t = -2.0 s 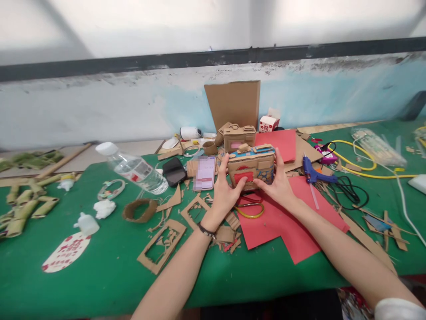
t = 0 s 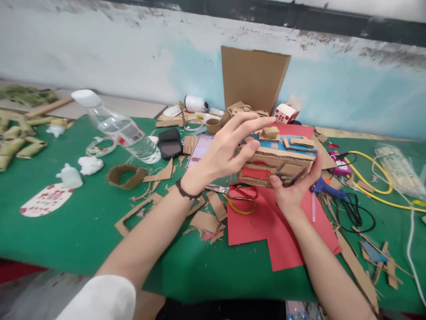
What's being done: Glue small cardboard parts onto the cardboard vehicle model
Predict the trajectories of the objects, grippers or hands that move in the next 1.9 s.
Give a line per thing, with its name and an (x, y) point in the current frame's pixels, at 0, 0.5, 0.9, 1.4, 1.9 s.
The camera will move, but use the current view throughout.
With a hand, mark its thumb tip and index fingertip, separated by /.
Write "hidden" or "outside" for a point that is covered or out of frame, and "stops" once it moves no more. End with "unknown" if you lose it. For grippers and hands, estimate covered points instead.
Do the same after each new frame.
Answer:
left hand: (262, 145)/(271, 123) (253, 157)/(269, 133) (252, 151)/(273, 132) (251, 148)/(276, 130) (250, 148)/(273, 133)
right hand: (270, 178)/(321, 151) (256, 181)/(306, 151) (259, 181)/(313, 159) (261, 180)/(311, 160) (262, 181)/(311, 162)

